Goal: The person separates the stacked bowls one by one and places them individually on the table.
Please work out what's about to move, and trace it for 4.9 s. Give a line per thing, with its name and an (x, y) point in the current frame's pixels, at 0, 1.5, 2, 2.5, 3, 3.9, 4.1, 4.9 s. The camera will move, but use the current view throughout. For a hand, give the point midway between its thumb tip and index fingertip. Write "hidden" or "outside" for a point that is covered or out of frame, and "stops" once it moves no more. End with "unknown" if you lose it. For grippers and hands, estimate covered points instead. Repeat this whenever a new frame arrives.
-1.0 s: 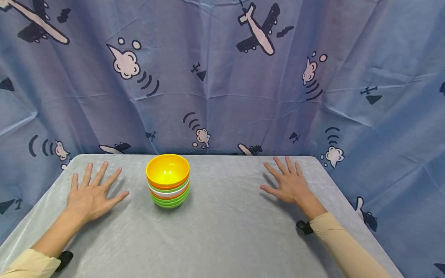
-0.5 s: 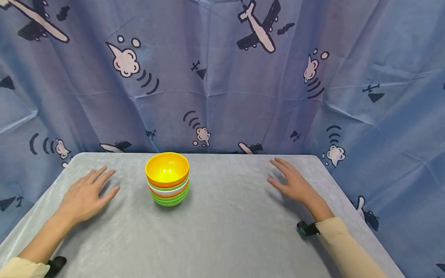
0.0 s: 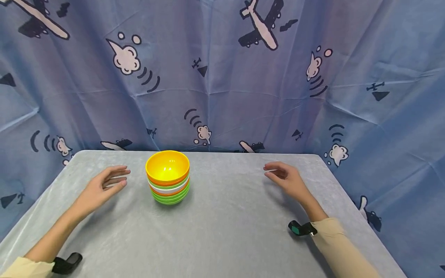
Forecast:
left hand: (136, 174) (155, 168) (162, 169) (166, 170) stops
right hand: (272, 170) (230, 166) (218, 165) (207, 166) (197, 165) (182, 164) (182, 164) (183, 160)

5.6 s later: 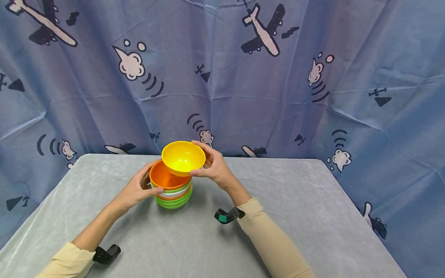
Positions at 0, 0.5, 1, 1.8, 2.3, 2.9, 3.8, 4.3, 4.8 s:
yellow plastic bowl: (184, 158) (197, 150) (211, 151) (212, 157) (212, 160) (211, 163) stops
right hand: (199, 155) (212, 148) (224, 151) (225, 156) (225, 159) (223, 163) (237, 158) (238, 159) (235, 161)

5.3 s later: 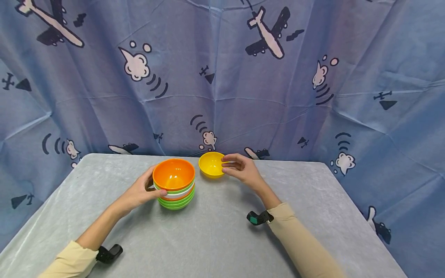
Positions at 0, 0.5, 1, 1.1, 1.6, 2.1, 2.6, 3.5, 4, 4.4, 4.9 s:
orange plastic bowl: (174, 175) (174, 175) (174, 175) (174, 175) (174, 175) (174, 175) (173, 175) (173, 174) (174, 173) (177, 166) (184, 161)
right hand: (230, 165) (221, 166) (213, 168) (212, 168) (204, 169) (194, 170) (188, 171) (187, 171) (188, 169) (192, 162) (200, 157)

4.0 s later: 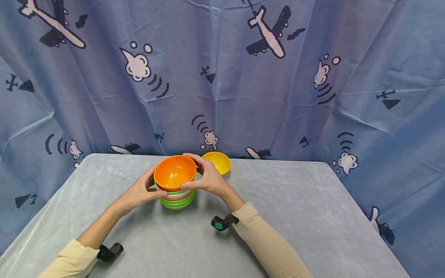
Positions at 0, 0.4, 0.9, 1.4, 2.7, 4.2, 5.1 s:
orange plastic bowl: (175, 173) (178, 166) (184, 161) (194, 158) (228, 156) (251, 162) (250, 166)
right hand: (189, 169) (193, 162) (200, 157) (211, 154) (241, 154) (265, 161) (263, 165)

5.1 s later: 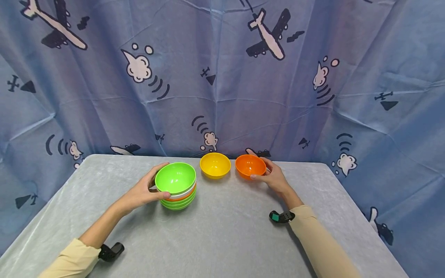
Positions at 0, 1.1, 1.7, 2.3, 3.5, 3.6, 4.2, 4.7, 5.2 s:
right hand: (263, 166) (267, 165) (270, 158) (268, 154) (242, 156) (239, 156) (223, 161) (212, 165) (202, 170)

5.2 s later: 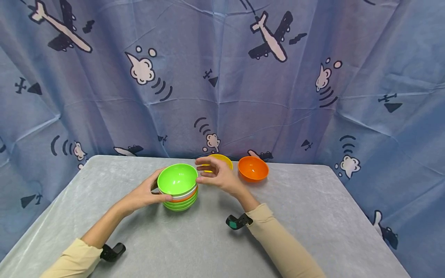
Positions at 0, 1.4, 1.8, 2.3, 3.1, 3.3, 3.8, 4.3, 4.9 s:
green plastic bowl: (178, 180) (178, 179) (178, 180) (179, 175) (188, 165) (194, 164) (208, 162) (219, 165) (235, 166)
right hand: (204, 171) (192, 177) (193, 177) (195, 172) (204, 163) (210, 161) (222, 161) (232, 164) (248, 166)

